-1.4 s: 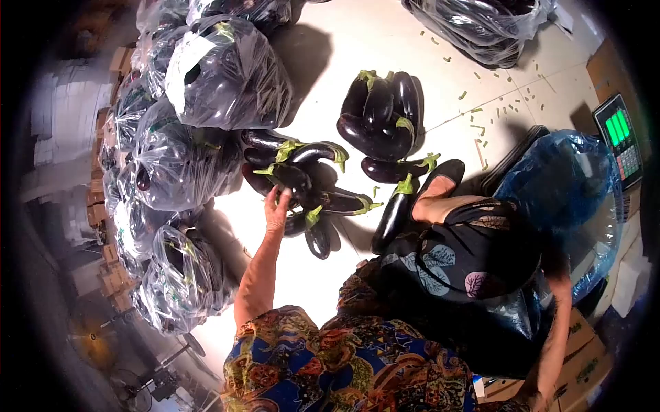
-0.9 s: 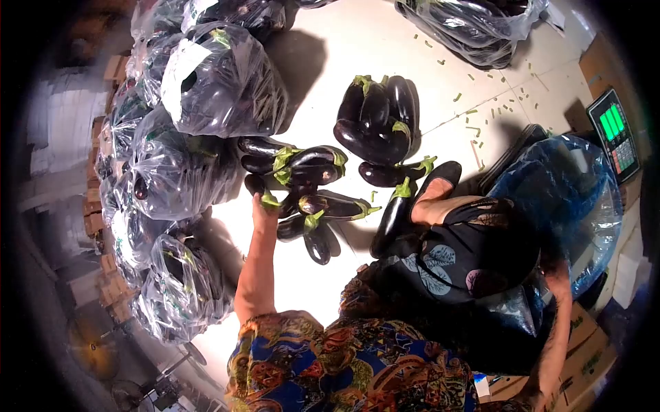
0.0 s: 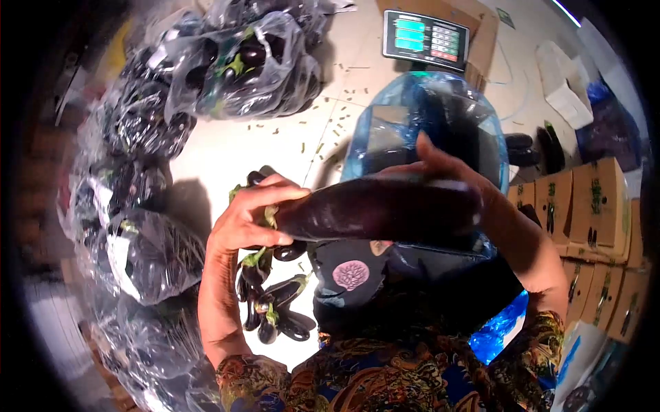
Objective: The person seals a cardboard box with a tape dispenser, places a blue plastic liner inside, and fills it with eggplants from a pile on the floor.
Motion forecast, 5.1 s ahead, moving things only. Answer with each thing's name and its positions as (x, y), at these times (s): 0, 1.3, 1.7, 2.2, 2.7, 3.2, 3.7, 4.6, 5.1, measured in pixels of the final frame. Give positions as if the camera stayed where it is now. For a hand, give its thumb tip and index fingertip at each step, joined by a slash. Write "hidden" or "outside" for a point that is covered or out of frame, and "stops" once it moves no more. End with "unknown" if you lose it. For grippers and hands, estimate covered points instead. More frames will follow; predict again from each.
blue plastic liner: (428, 149) (423, 172) (432, 174) (427, 163) (472, 160) (472, 160) (472, 160) (428, 179) (429, 197)
long dark purple eggplant: (376, 210) (443, 202) (435, 201) (492, 207) (504, 233) (475, 179) (462, 171) (426, 170) (409, 171)
left hand: (290, 245)/(303, 196) (346, 124)/(345, 126) (366, 138)/(369, 141) (343, 118)/(344, 116) (433, 150)/(454, 127) (442, 130)/(442, 131) (456, 133)/(451, 138) (433, 129)/(428, 128) (457, 103)/(462, 86)
right hand: (418, 149)/(373, 188) (437, 189)/(453, 170) (421, 199)/(436, 171) (511, 239)/(497, 205) (526, 264)/(496, 226) (487, 201)/(472, 191) (467, 192)/(467, 186) (412, 190)/(439, 171) (401, 191)/(417, 166)

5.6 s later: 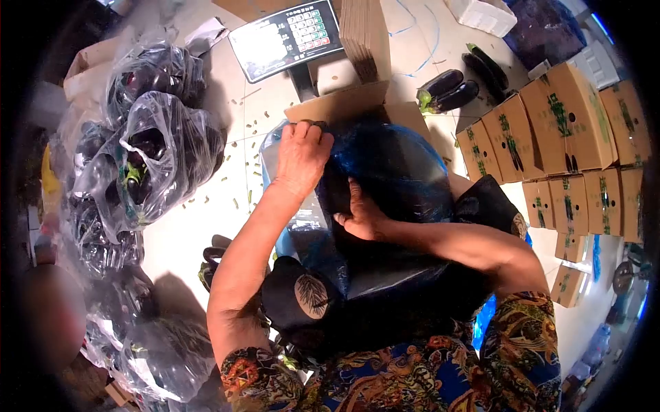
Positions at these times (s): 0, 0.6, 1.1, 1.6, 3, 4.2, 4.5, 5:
blue plastic liner: (359, 201) (356, 183) (353, 188) (355, 175) (364, 201) (369, 194) stops
long dark purple eggplant: (334, 193) (341, 184) (343, 178) (343, 178) (339, 175) (345, 160) (343, 161) (339, 167)
left hand: (322, 144)/(323, 137) (307, 68)/(309, 86) (300, 79)/(302, 86) (275, 113)/(273, 117) (280, 129)/(283, 132) (275, 125)/(276, 127) stops
right hand: (333, 218)/(352, 177) (339, 217)/(347, 172) (358, 164)/(353, 130) (425, 68)/(416, 68) (319, 145)/(325, 142) (345, 150)/(326, 137) (351, 148)/(331, 141) (341, 150)/(338, 146)

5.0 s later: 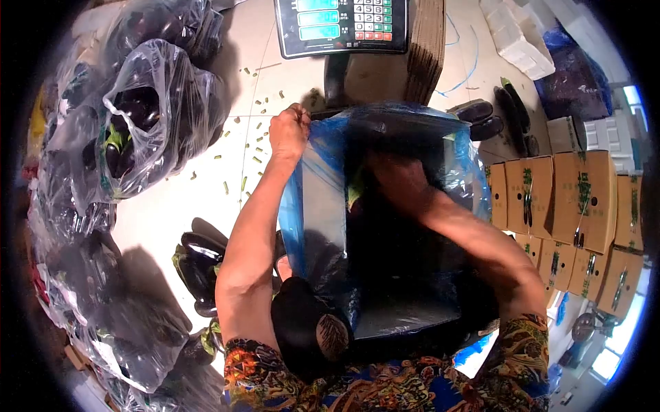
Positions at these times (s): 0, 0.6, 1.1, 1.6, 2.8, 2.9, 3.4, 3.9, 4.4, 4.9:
blue plastic liner: (382, 218) (382, 214) (386, 215) (379, 218) (367, 206) (364, 212) (375, 213) stops
long dark purple eggplant: (366, 185) (393, 225) (369, 189) hidden hidden hidden hidden hidden hidden hidden
thick glossy eggplant with a scar: hidden hidden hidden hidden (263, 336) (266, 334) (206, 346) (187, 337) (179, 294) (251, 311)
left hand: (297, 122)/(305, 120) (297, 116)/(297, 115) (297, 118)/(300, 115) (293, 118)/(293, 118) (266, 348)/(253, 335) (267, 342)/(255, 330) (211, 370)/(194, 338) (167, 378)/(152, 309) (177, 304)/(170, 281) (262, 318)/(240, 317)
right hand: (375, 169)/(371, 163) (407, 222)/(403, 206) (382, 181)/(378, 173) (352, 155)/(346, 143) (424, 219)/(415, 212) (422, 226)/(411, 220) (416, 235)/(408, 222) (404, 276)/(390, 254) (392, 279)/(377, 257) (412, 224)/(397, 211)

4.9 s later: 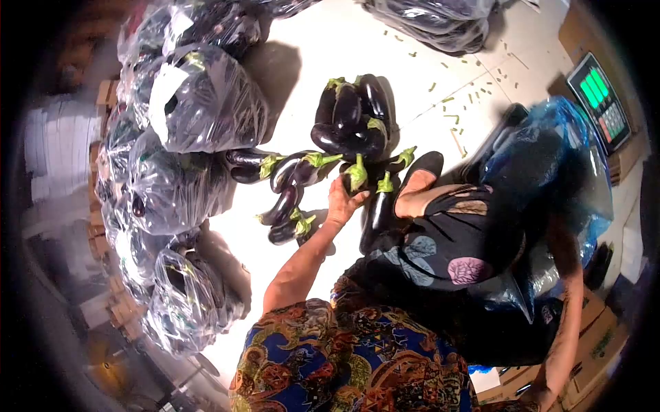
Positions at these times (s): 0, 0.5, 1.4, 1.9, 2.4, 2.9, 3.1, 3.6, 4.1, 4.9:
blue plastic liner: (547, 201) (547, 198) (548, 196) (549, 198) (541, 215) (539, 216) (541, 217) (544, 220) (542, 220) (534, 207)
thick glossy eggplant with a scar: (354, 180) (360, 199) stops
slender purple eggplant: (283, 206) (283, 206) (285, 205) (277, 190) (352, 131) (574, 229) (553, 222) (542, 217) (552, 224) hidden
glossy dark eggplant: (306, 237) (306, 237) (306, 237) (306, 237) (306, 237) hidden hidden hidden hidden (328, 224)
left hand: (364, 193)/(345, 174) (316, 179)/(300, 159) (290, 217)/(275, 202) (266, 184)/(279, 180) (313, 112)/(361, 116) (603, 216)/(583, 220) (578, 211)/(563, 196) (555, 221)/(553, 186) (564, 224)/(567, 203) (322, 223)/(311, 229)
right hand: (552, 239)/(550, 223) (549, 252)/(545, 240) (543, 253)/(537, 242) (544, 254)/(537, 246) (578, 242)/(581, 239) (574, 238)/(585, 225) (572, 242)/(581, 229) (569, 248)/(577, 233) (569, 248)/(576, 234) (595, 245)/(594, 235)

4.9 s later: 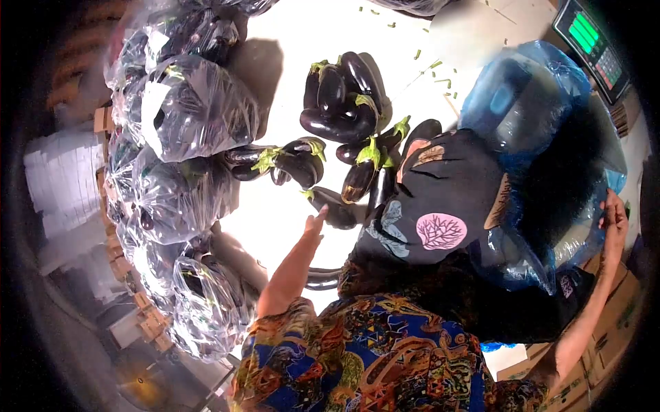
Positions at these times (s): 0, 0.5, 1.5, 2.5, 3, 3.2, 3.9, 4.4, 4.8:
blue plastic liner: (541, 165) (541, 176) (555, 182) (543, 170) stops
slender purple eggplant: hidden hidden (573, 211) (559, 189) (564, 183) (568, 188) stops
glossy dark eggplant: (333, 208) (318, 209) (553, 172) (553, 150) (551, 158) (542, 164) stops
left hand: (326, 208)/(317, 216) (291, 206)/(324, 200) (569, 171)/(573, 188) (569, 165)/(587, 177) (573, 176)/(588, 164) (506, 52)/(503, 28) (276, 174)/(262, 160) (283, 163)/(274, 149) (268, 172)/(264, 161)
right hand: (611, 201)/(609, 190) (606, 199)/(606, 190) (588, 210)/(596, 196) (555, 208)/(559, 184) (559, 212)/(561, 194) (569, 216)/(575, 193) (571, 203)/(560, 197) (567, 220)/(562, 215) (561, 224)/(559, 209)

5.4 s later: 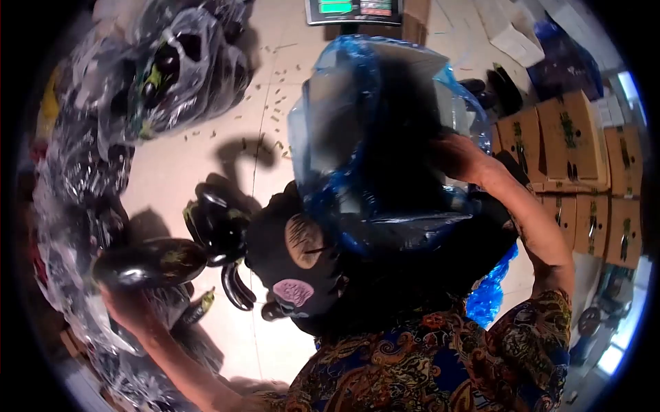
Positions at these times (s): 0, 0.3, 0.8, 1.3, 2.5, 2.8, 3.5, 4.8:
blue plastic liner: (390, 144) (390, 144) (390, 144) (390, 144) (390, 144) (390, 144) (375, 144) (399, 146)
long glossy black eggplant: (151, 265) (372, 109) (439, 142) (434, 134) (418, 134) (416, 139) hidden (426, 138)
curved dark eggplant: hidden hidden hidden hidden hidden hidden (230, 278) (181, 188)
left hand: (116, 268)/(108, 253) (284, 57)/(290, 45) (435, 115)/(412, 112) (424, 122)/(414, 121) (391, 138)/(410, 137) (383, 128)/(398, 121) (233, 295)/(218, 291) (165, 204)/(193, 178)
right hand: (436, 158)/(426, 147) (446, 154)/(439, 140) (444, 160)/(444, 149) (432, 144)/(434, 129) (415, 124)/(430, 120) (410, 120)/(416, 107) (437, 133)/(425, 118) (419, 206)/(409, 196)

